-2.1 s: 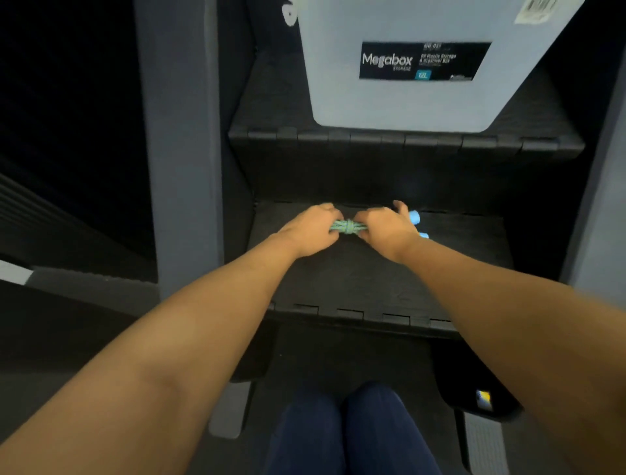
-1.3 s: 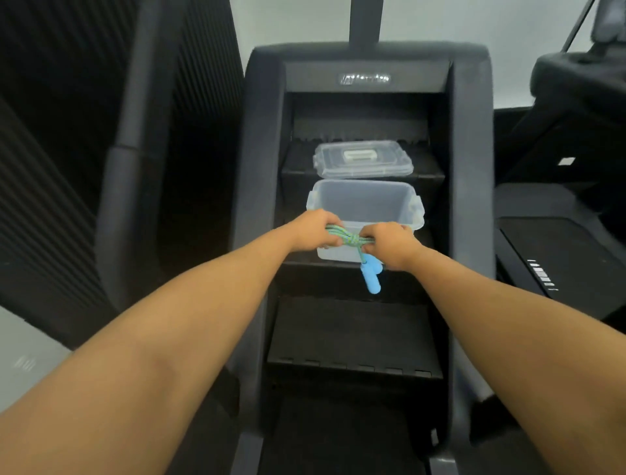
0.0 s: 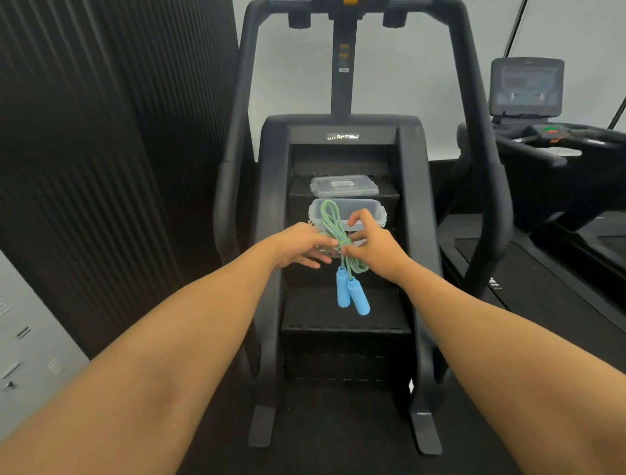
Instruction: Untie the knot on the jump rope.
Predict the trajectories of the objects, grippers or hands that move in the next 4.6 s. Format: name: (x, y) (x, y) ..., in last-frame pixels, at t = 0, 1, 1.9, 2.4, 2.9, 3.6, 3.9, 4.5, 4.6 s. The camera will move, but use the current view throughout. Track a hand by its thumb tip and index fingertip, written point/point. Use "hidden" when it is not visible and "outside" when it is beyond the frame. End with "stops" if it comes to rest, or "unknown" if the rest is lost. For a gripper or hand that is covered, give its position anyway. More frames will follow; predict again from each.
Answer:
green jump rope with blue handles: (343, 245) (345, 260) (364, 257) (358, 250) (359, 254) (358, 268) (357, 267) (362, 241) (355, 248)
left hand: (337, 243)/(339, 246) (347, 239)/(353, 243) (357, 241)/(364, 245) (357, 234)/(358, 237) (362, 243)/(360, 249) (371, 235)/(383, 248) (391, 230)/(382, 258) (382, 255)/(387, 254) (378, 241)/(383, 248)
right hand: (345, 248)/(351, 230) (355, 254)/(353, 249) (393, 237)/(388, 242) (357, 254)/(366, 246) (357, 255)/(366, 256) (370, 237)/(370, 248) (385, 229)/(386, 242) (437, 202)/(427, 209) (446, 203)/(437, 209)

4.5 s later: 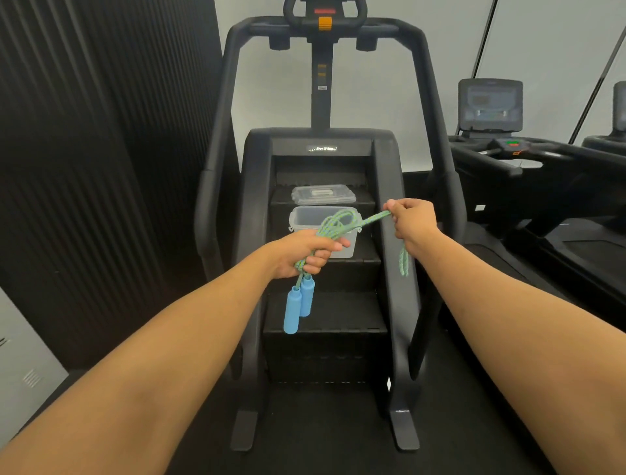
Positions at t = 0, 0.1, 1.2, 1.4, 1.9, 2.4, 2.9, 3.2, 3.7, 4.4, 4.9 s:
green jump rope with blue handles: (325, 237) (319, 244) (305, 242) (313, 241) (314, 231) (333, 252) (339, 246) (341, 284) (348, 279) (349, 312) (320, 324)
left hand: (340, 248)/(346, 247) (337, 236)/(343, 243) (311, 236)/(311, 242) (310, 225)/(316, 233) (334, 226)/(333, 240) (333, 232)/(334, 246) (320, 214)/(323, 231) (336, 226)/(337, 243) (325, 229)/(328, 242) (344, 255)/(343, 264) (322, 265)/(331, 265)
right hand: (389, 202)/(381, 209) (397, 203)/(390, 208) (350, 246)/(348, 260) (359, 270)/(360, 285) (342, 246)/(333, 257) (332, 268)/(328, 259) (361, 267)/(359, 280) (327, 258)/(325, 257) (346, 291)/(347, 296) (342, 282)/(343, 287) (330, 268)/(327, 280)

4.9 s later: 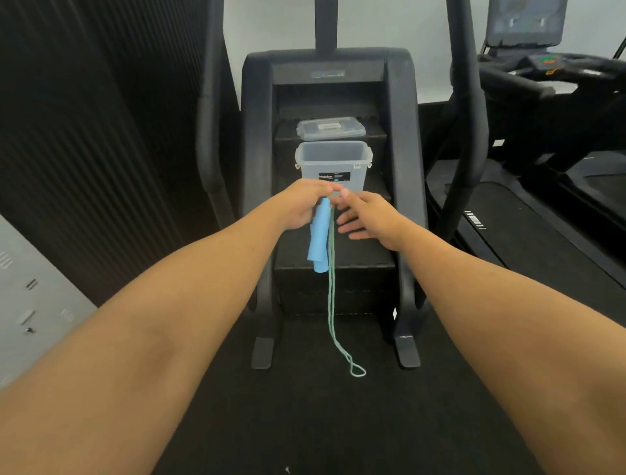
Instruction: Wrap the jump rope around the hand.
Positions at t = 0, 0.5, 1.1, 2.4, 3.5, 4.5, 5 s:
green jump rope with blue handles: (332, 250) (331, 246) (325, 255) (341, 240) (340, 247) (364, 256) (368, 261)
left hand: (333, 191)/(343, 191) (340, 194)/(345, 187) (334, 182)/(344, 176) (323, 153)/(329, 146) (340, 175)/(345, 169) (333, 161)/(342, 155) (342, 164)/(350, 159)
right hand: (341, 192)/(338, 206) (333, 216)/(333, 215) (336, 271)/(332, 260) (365, 292)/(355, 300) (337, 190)/(343, 191) (371, 296)/(370, 293) (363, 253)/(359, 260)

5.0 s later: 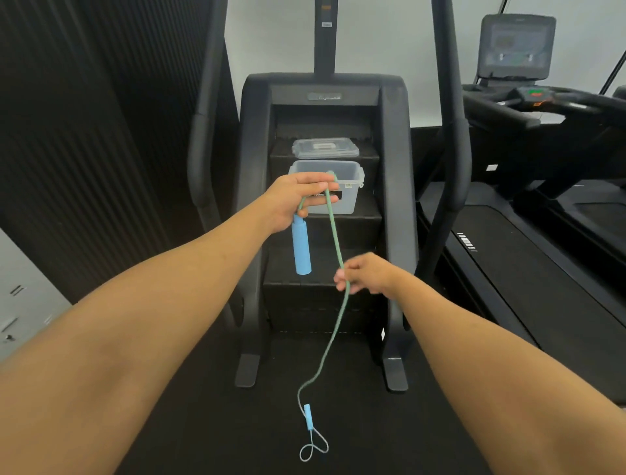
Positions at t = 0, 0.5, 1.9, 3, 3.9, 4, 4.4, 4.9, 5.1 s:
green jump rope with blue handles: (345, 282) (324, 293) (347, 279) (332, 272) (335, 274) (334, 273) (346, 268) (353, 259) (343, 255)
left hand: (322, 186)/(330, 182) (337, 195)/(344, 191) (289, 194)/(297, 200) (322, 210)/(341, 218) (306, 178)/(327, 198) (312, 190)/(329, 213) (315, 183)/(345, 221) (330, 200)/(353, 223) (327, 173)/(355, 186)
right hand: (342, 273)/(338, 280) (327, 227)/(328, 220) (305, 231)/(306, 238) (319, 192)/(306, 185) (295, 242)/(298, 252) (295, 243)/(299, 247) (313, 205)/(324, 215) (327, 197)/(327, 202) (334, 201)/(323, 205)

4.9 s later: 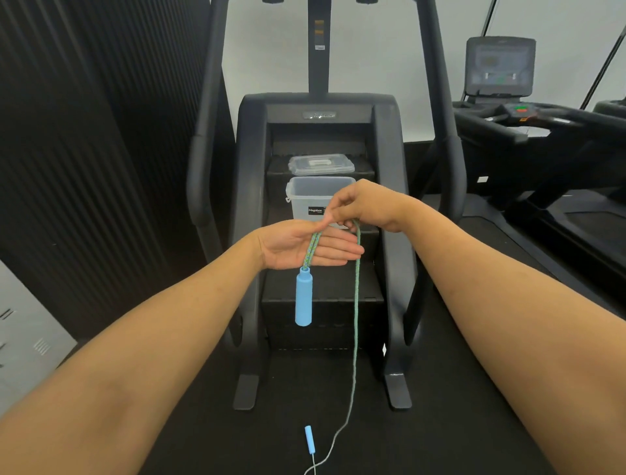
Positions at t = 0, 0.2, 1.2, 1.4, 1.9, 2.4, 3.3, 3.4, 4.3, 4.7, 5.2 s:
green jump rope with blue handles: (357, 279) (347, 275) (303, 252) (305, 248) (305, 242) (315, 251) (315, 241) (312, 244) (318, 268) (320, 254) (314, 258)
left hand: (332, 221)/(356, 243) (329, 194)/(357, 207) (325, 228)/(348, 246) (333, 221)/(354, 233) (314, 211)/(331, 217) (331, 224)/(353, 233) (329, 221)/(343, 219) (325, 228)/(337, 226) (337, 252)/(352, 262) (333, 235)/(351, 239) (327, 243)/(336, 249)
right hand: (329, 217)/(329, 222) (336, 221)/(325, 225) (320, 211)/(329, 224) (331, 221)/(324, 236) (316, 260)/(313, 270) (330, 206)/(337, 220) (322, 252)/(318, 259) (318, 262)/(313, 270) (332, 237)/(341, 250) (343, 252)/(330, 252) (324, 270)/(325, 277)

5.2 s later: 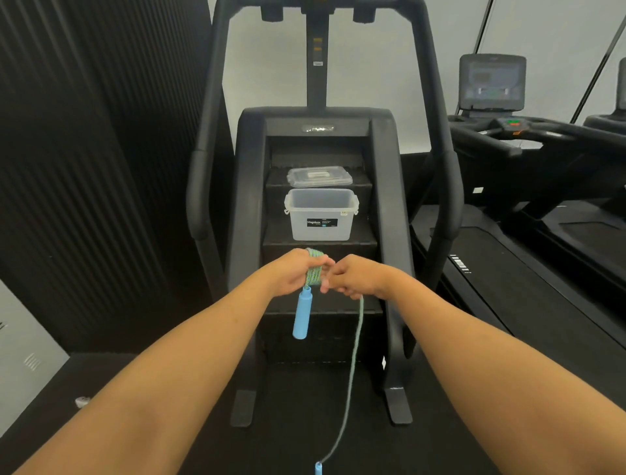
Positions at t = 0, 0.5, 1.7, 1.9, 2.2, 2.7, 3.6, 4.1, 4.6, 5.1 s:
green jump rope with blue handles: (314, 273) (322, 280) (324, 284) (325, 285) (330, 273) (321, 267) (331, 263) (325, 275) (333, 279) (334, 264)
left hand: (327, 259)/(336, 264) (336, 259)/(352, 276) (345, 271)/(352, 280) (347, 275)/(355, 281) (345, 260)/(356, 264) (334, 255)/(340, 250) (334, 245)/(352, 251) (333, 239)/(347, 272) (343, 261)/(359, 270) (320, 225)/(345, 239)
right hand: (325, 285)/(326, 293) (336, 255)/(348, 265) (343, 263)/(354, 276) (344, 259)/(354, 273) (346, 247)/(350, 264) (332, 277)/(330, 288) (354, 262)/(351, 273) (334, 283)/(339, 296) (350, 254)/(358, 265) (340, 283)/(346, 297)

